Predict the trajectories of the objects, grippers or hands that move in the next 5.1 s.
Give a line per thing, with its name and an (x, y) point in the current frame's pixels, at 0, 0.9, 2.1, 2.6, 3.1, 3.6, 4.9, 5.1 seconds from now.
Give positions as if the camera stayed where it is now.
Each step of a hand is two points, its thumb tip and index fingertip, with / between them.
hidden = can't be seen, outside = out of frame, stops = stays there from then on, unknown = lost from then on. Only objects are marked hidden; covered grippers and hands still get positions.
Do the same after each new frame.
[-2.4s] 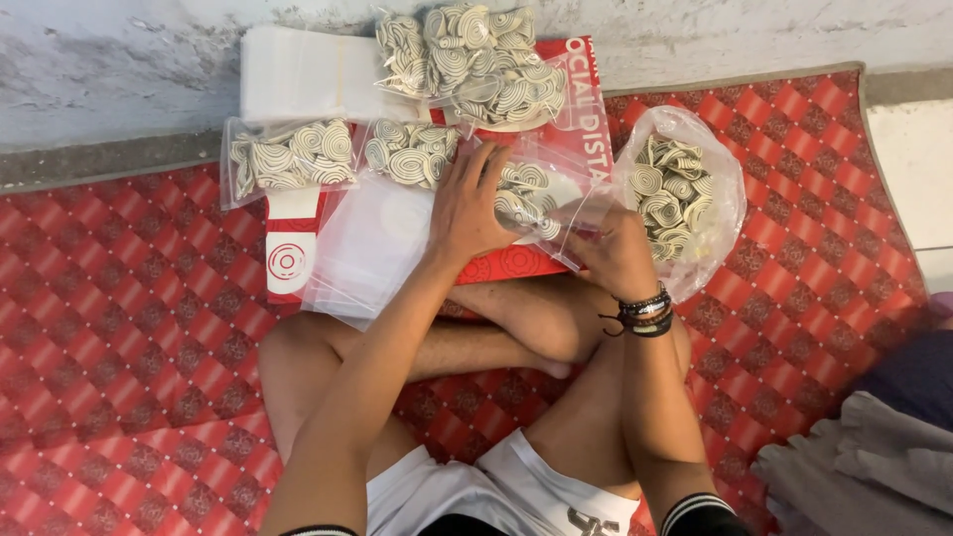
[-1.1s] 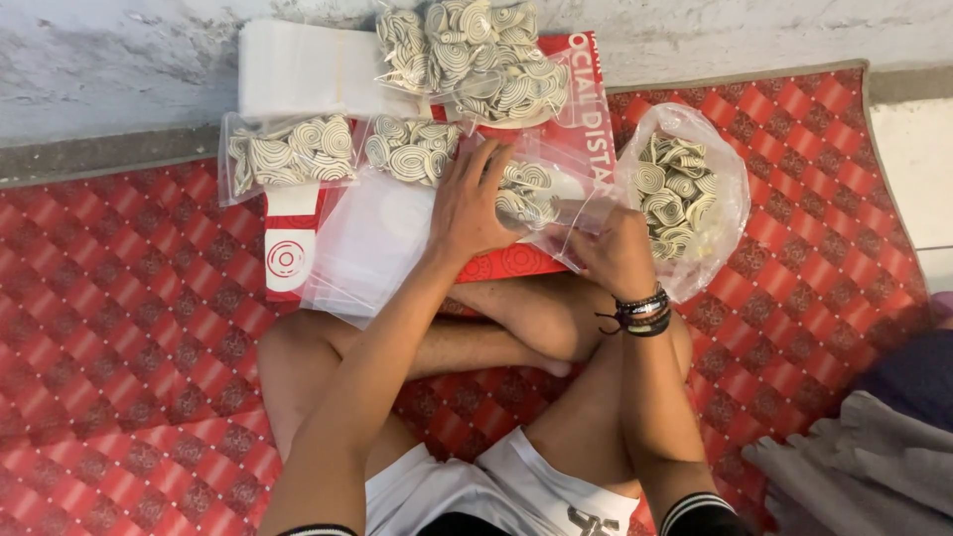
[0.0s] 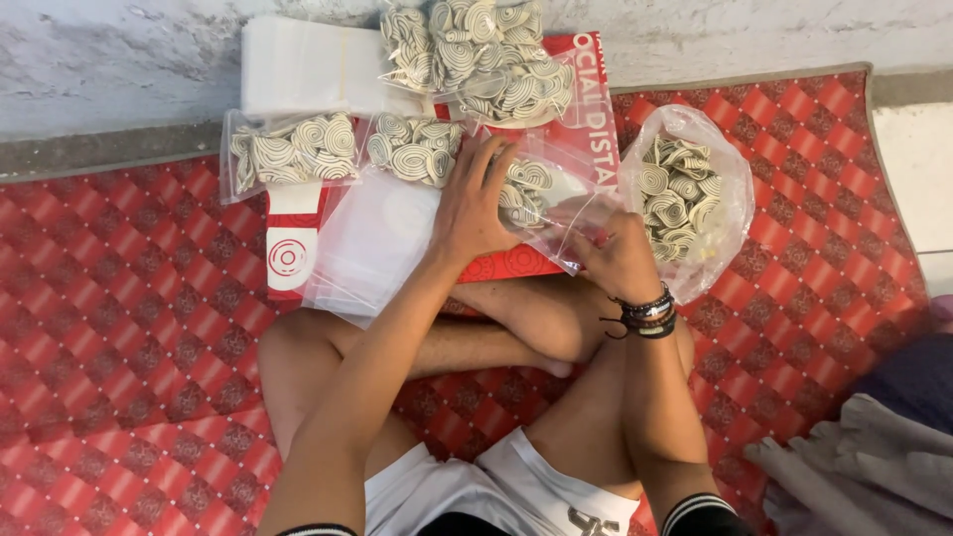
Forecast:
left hand: (536, 227)/(521, 145) (544, 228)/(538, 148) (527, 204)/(523, 148) (526, 206)/(517, 150) (521, 213)/(513, 148) (518, 207)/(515, 151) (526, 212)/(520, 150) (524, 213)/(519, 152)
right hand: (562, 234)/(547, 221) (546, 245)/(528, 222) (583, 227)/(583, 224) (579, 222)/(566, 253) (562, 227)/(561, 253) (564, 225)/(539, 227) (642, 225)/(640, 199) (640, 218)/(640, 192)

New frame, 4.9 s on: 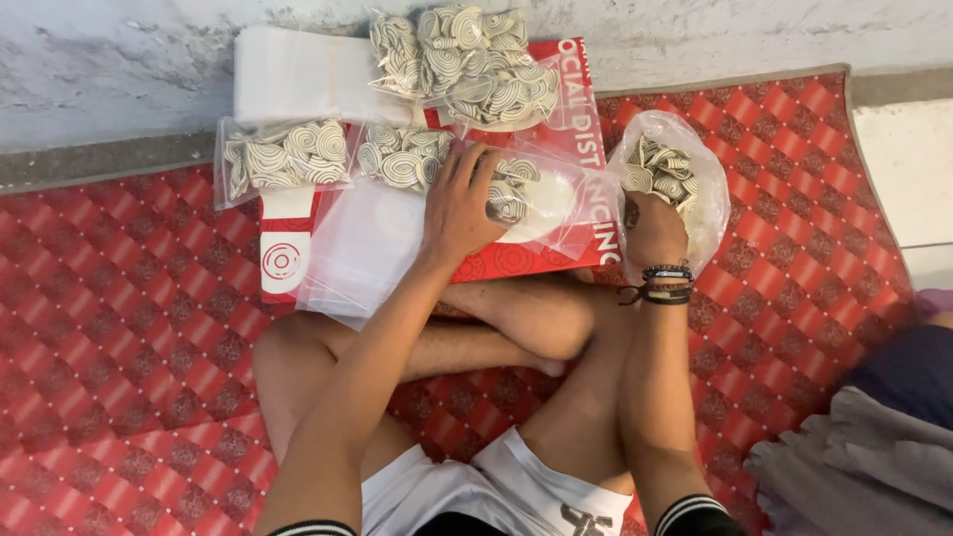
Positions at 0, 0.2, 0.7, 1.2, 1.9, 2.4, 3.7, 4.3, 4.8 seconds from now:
right hand: (625, 225)/(622, 200) (623, 218)/(622, 193) (626, 205)/(627, 184) (634, 189)/(639, 176) (617, 194)/(623, 179) (613, 199)/(625, 163) (619, 190)/(626, 167) (611, 193)/(621, 173) (617, 191)/(634, 175)

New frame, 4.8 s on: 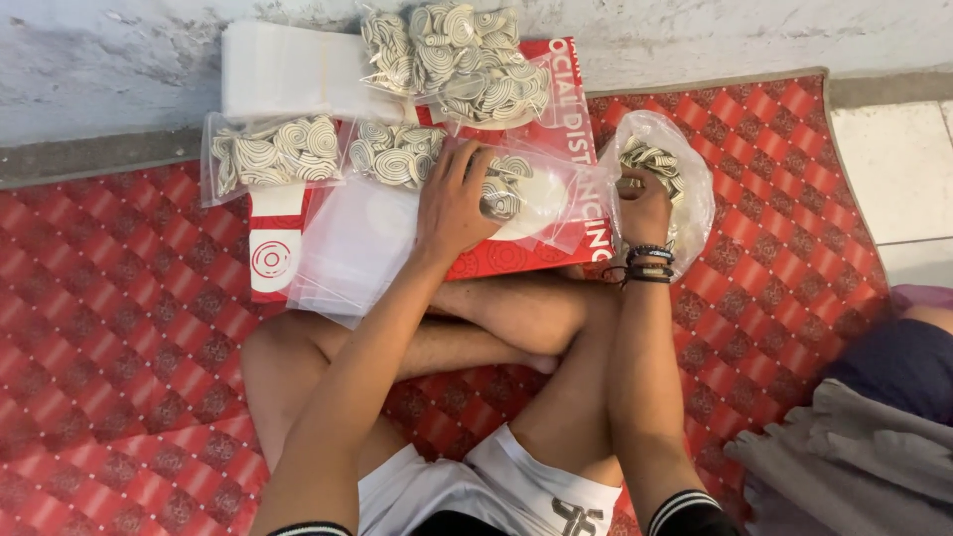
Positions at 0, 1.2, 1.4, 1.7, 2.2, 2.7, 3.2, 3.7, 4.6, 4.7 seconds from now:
handful of spiral crackers: hidden (631, 175) (639, 165) (648, 163) (637, 168) (653, 180) (640, 201) (602, 210) (552, 208) (548, 209)
right hand: (605, 190)/(621, 174) (609, 177)/(614, 162) (629, 175)/(633, 166) (636, 169)/(660, 158) (626, 175)/(648, 150) (644, 167)/(658, 156) (624, 204)/(644, 178) (568, 211)/(597, 187) (576, 216)/(581, 196) (579, 221)/(578, 195)

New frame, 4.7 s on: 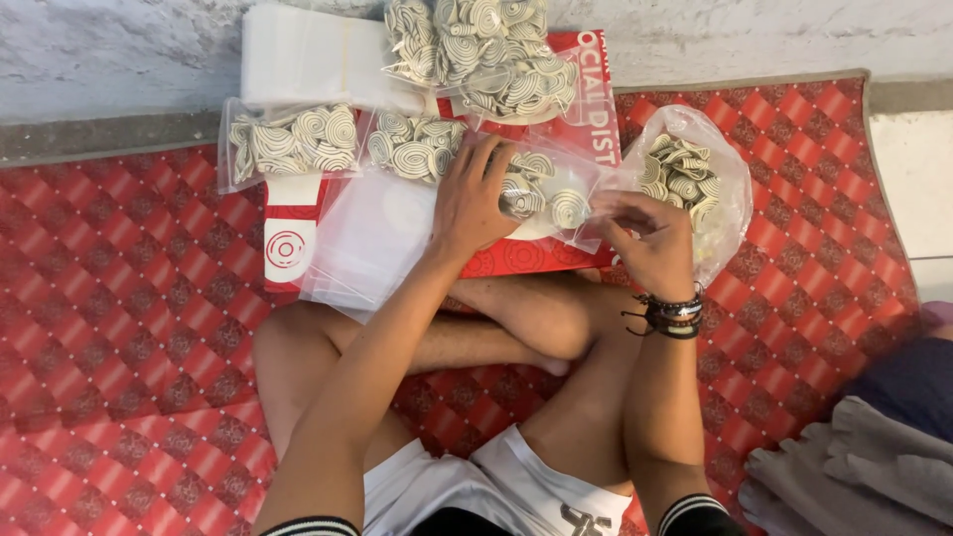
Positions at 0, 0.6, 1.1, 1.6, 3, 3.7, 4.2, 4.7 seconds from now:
handful of spiral crackers: (569, 208) (553, 202) (556, 191) (568, 192) (559, 185) (563, 188) (560, 188) (551, 180)
right hand: (600, 222)/(601, 195) (585, 230)/(584, 210) (589, 221)/(576, 197) (589, 215)/(582, 190) (585, 221)/(572, 186) (587, 208)/(586, 191) (580, 223)/(568, 189) (581, 224)/(565, 182)

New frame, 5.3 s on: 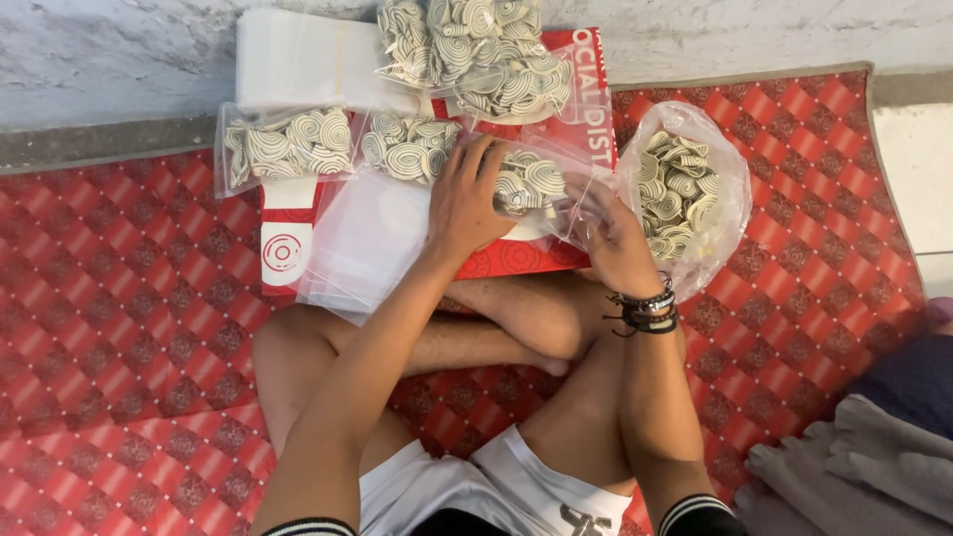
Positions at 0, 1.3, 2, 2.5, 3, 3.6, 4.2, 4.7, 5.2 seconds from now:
left hand: (525, 205)/(508, 145) (529, 208)/(514, 150) (526, 208)/(515, 153) (525, 211)/(517, 154) (524, 205)/(511, 149) (527, 211)/(523, 149) (530, 205)/(540, 157) stops
right hand: (583, 222)/(570, 172) (570, 198)/(571, 183) (584, 204)/(577, 172) (564, 215)/(556, 168) (561, 206)/(567, 180) (551, 212)/(558, 179) (562, 208)/(569, 177) (574, 198)/(568, 177) (572, 229)/(554, 181)

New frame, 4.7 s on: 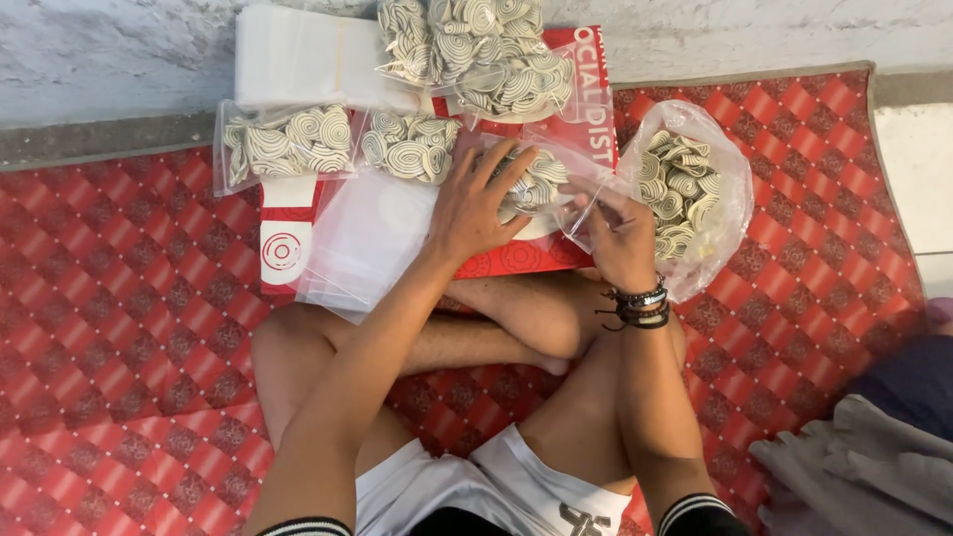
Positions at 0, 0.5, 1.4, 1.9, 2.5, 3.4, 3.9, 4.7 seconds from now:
right hand: (577, 197)/(571, 176) (575, 228)/(557, 180) (574, 237)/(543, 195) (589, 225)/(551, 196) (639, 221)/(640, 198) (634, 228)/(633, 207) (629, 224)/(631, 207) (645, 196)/(668, 161)

